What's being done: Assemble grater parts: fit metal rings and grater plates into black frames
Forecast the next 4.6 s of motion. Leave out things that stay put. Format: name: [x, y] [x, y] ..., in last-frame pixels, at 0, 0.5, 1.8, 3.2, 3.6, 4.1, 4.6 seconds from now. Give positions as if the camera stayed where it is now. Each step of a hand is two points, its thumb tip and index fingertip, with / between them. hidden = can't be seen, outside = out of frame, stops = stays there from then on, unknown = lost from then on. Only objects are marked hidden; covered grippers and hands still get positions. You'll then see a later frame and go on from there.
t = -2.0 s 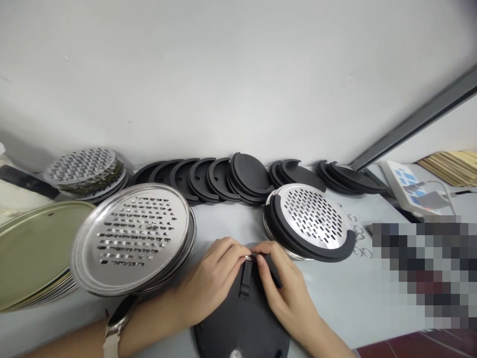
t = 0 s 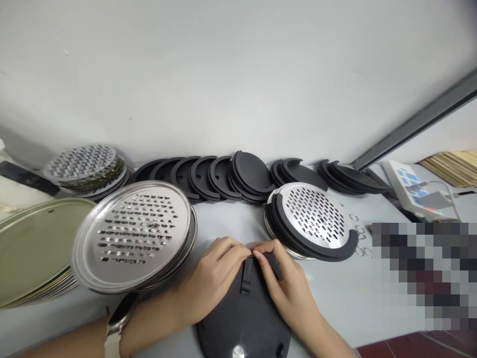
small metal ring: [251, 253] [252, 252] [253, 253] [242, 247] stops
left hand: [241, 260]/[253, 261] [239, 259]/[254, 257] [240, 258]/[254, 256] [234, 249]/[242, 252] stops
right hand: [259, 255]/[256, 258] [259, 254]/[255, 256] [261, 250]/[256, 256] [244, 222]/[236, 227] [246, 229]/[236, 224] [248, 228]/[237, 223] [244, 222]/[238, 225]

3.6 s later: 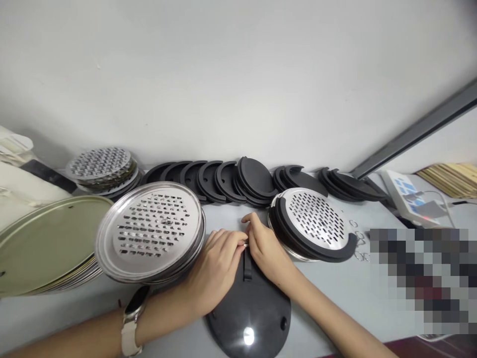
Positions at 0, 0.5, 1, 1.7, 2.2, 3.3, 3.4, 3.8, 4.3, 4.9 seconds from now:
left hand: [239, 246]/[246, 247] [240, 246]/[247, 249] [240, 245]/[246, 249] [239, 244]/[244, 250] [240, 244]/[244, 250] [239, 247]/[247, 252] [239, 246]/[247, 251] [240, 245]/[248, 246] [239, 248]/[247, 254] [242, 246]/[246, 257]

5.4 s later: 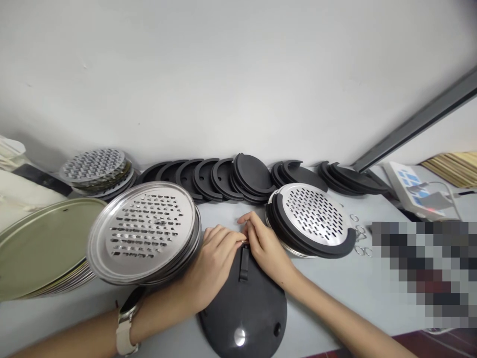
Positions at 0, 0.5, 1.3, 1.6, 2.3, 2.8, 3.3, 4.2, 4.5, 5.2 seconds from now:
left hand: [239, 243]/[245, 248] [236, 243]/[241, 249] [238, 245]/[241, 257] [237, 244]/[242, 254] [236, 243]/[243, 255] [235, 242]/[241, 252] [235, 241]/[240, 250] [235, 242]/[239, 254] [236, 242]/[241, 252] [237, 241]/[242, 249]
right hand: [249, 227]/[240, 225] [247, 220]/[240, 226] [248, 227]/[239, 224] [249, 229]/[240, 224] [249, 222]/[240, 224] [247, 223]/[238, 222] [242, 220]/[233, 221] [244, 217]/[235, 225] [242, 223]/[235, 222] [244, 219]/[241, 226]

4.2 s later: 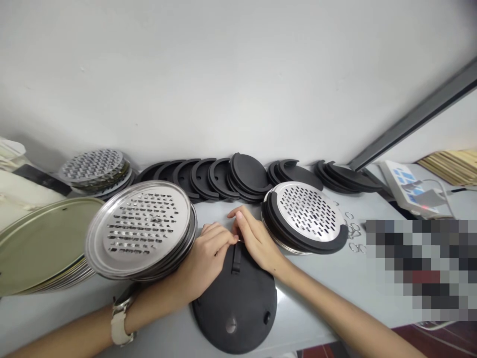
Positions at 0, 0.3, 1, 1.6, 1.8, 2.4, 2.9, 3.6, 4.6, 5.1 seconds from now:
left hand: [230, 238]/[233, 250] [231, 239]/[236, 249] [231, 238]/[236, 246] [231, 238]/[235, 246] [231, 238]/[235, 249] [231, 239]/[236, 249] [231, 239]/[236, 249] [232, 240]/[237, 248] [229, 246]/[240, 248] [232, 252]/[242, 254]
right hand: [238, 215]/[230, 222] [237, 220]/[230, 220] [239, 216]/[236, 223] [237, 217]/[237, 229] [238, 219]/[236, 227] [241, 230]/[232, 224] [241, 227]/[231, 224] stops

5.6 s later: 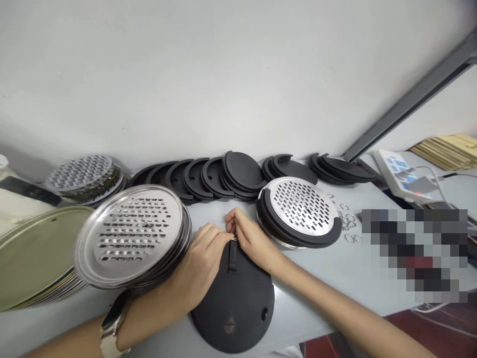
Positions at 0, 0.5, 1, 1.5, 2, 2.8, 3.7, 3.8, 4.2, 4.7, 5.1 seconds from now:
right hand: [236, 225]/[227, 224] [236, 225]/[226, 225] [238, 229]/[224, 223] [237, 229]/[226, 222] [237, 221]/[229, 219] [234, 220]/[230, 220] [237, 220]/[231, 216] [238, 221]/[231, 217] [237, 222]/[230, 217] [239, 220]/[234, 212] [239, 222]/[232, 213]

